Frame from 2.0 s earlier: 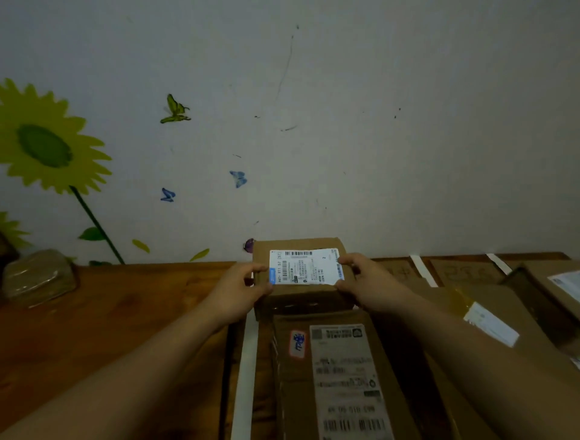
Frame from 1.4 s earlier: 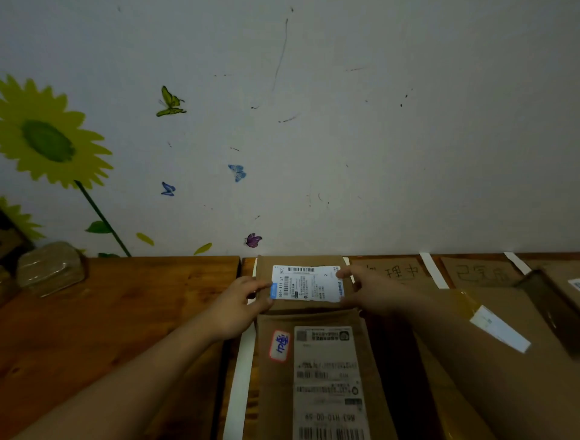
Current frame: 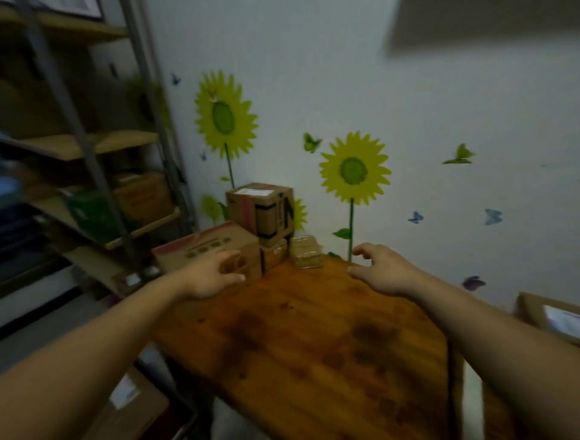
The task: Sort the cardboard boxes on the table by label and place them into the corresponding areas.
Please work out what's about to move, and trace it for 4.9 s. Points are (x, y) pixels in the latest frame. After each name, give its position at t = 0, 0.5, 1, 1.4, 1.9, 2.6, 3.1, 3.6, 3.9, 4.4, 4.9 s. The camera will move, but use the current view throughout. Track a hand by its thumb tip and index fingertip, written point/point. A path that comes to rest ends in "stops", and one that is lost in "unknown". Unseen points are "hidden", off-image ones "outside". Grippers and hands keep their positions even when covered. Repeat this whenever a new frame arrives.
large cardboard box with red print: (210, 254) (202, 251) (202, 251) (191, 253) (228, 265) (261, 286) (255, 253) (243, 232) (251, 253) (252, 239) (258, 194)
left hand: (250, 276)/(241, 249) (176, 255)/(168, 241) (180, 247)/(174, 237) (177, 259)/(178, 255) (209, 287)/(216, 263) (224, 221)/(253, 236) (227, 239)/(238, 242) (224, 235)/(230, 217) (224, 238)/(232, 208) (222, 215)/(241, 224) (219, 257)/(225, 222)
right hand: (344, 267)/(350, 250) (249, 248)/(257, 239) (212, 261)/(221, 247) (195, 261)/(226, 248) (236, 289)/(262, 276) (313, 256)/(326, 262) (315, 245)/(307, 258) (265, 236)/(284, 240) (294, 246)/(342, 226) (283, 274)/(298, 252) (276, 277)/(307, 235)

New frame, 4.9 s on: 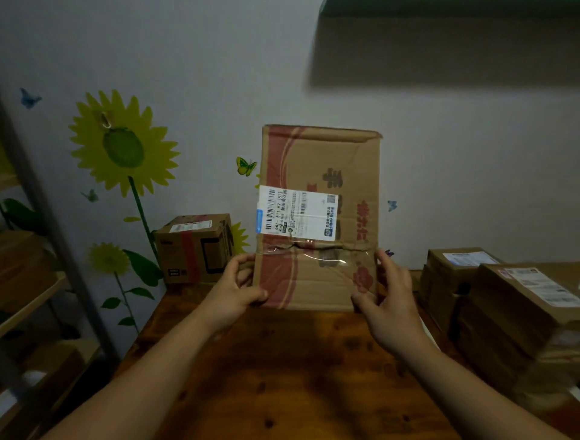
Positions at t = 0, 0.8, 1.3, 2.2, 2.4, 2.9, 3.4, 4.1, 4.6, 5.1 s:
large cardboard box with red print: (317, 220) outside outside outside outside outside outside stops
left hand: (269, 295)/(261, 257) outside outside outside outside outside outside (335, 340)/(290, 312) (234, 262)/(211, 250) (177, 226)/(164, 223)
right hand: (350, 289)/(371, 243) outside outside outside outside outside outside (406, 290)/(393, 278) (289, 246)/(290, 239) (225, 225)/(233, 227)

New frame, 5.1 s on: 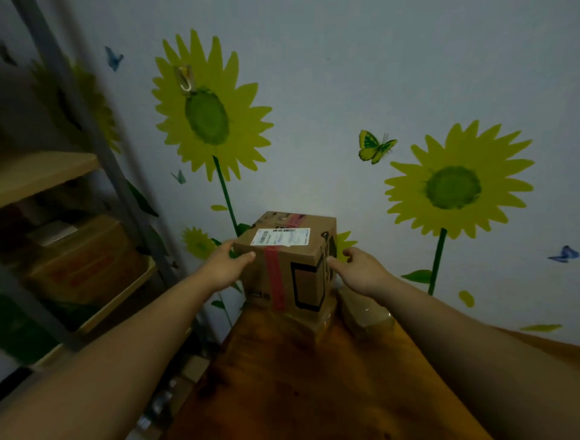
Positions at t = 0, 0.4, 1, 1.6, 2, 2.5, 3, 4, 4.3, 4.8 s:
cardboard box with red tape and black print: (288, 259) (292, 259) (351, 215) outside hidden hidden hidden hidden hidden hidden
left hand: (255, 250)/(240, 237) (254, 240)/(252, 236) (283, 262)/(270, 223) outside unknown
right hand: (328, 254)/(340, 252) (298, 245)/(316, 246) (385, 286)/(419, 243) unknown

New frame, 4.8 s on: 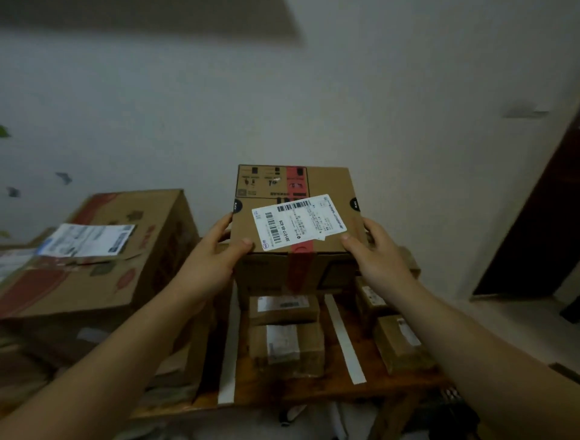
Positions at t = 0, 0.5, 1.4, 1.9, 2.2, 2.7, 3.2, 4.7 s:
cardboard box with red tape and black print: (296, 225) (288, 299) (286, 288) (289, 294) stops
left hand: (249, 234)/(235, 203) (249, 309)/(234, 289) (259, 305)/(247, 273) (249, 301)/(233, 266) (126, 297)/(104, 249) outside outside outside
right hand: (340, 230)/(352, 212) (327, 291)/(333, 272) (314, 298)/(318, 267) (307, 291)/(312, 261) (217, 273)/(225, 241) outside outside outside

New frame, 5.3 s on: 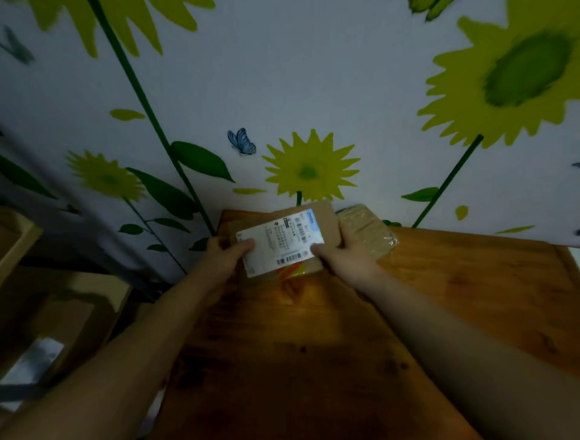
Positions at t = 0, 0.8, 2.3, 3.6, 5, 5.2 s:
small cardboard box with orange and yellow tape: (286, 242) outside hidden outside outside outside
left hand: (258, 237)/(240, 238) outside unknown
right hand: (310, 244)/(328, 216) outside unknown

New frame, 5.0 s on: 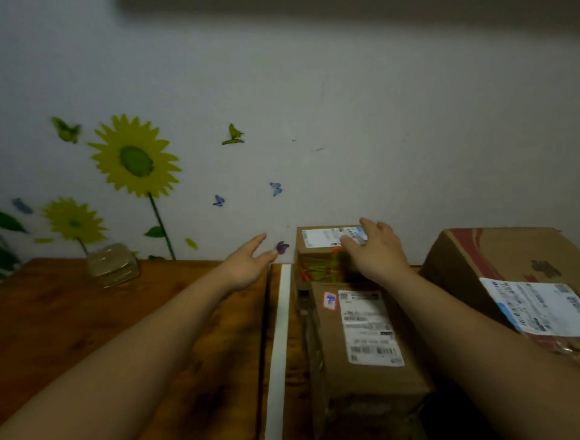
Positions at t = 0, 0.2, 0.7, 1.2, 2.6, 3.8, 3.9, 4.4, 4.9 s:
small parcel wrapped in clear tape: (113, 265) (113, 265) (113, 265) (113, 265) (10, 221) hidden hidden hidden hidden
left hand: (277, 245)/(266, 228) (195, 263)/(185, 244) outside (45, 259)/(38, 255) outside unknown
right hand: (343, 233)/(360, 215) (282, 230)/(300, 211) (93, 251)/(128, 236) (105, 248)/(130, 242) (5, 232)/(20, 200) unknown

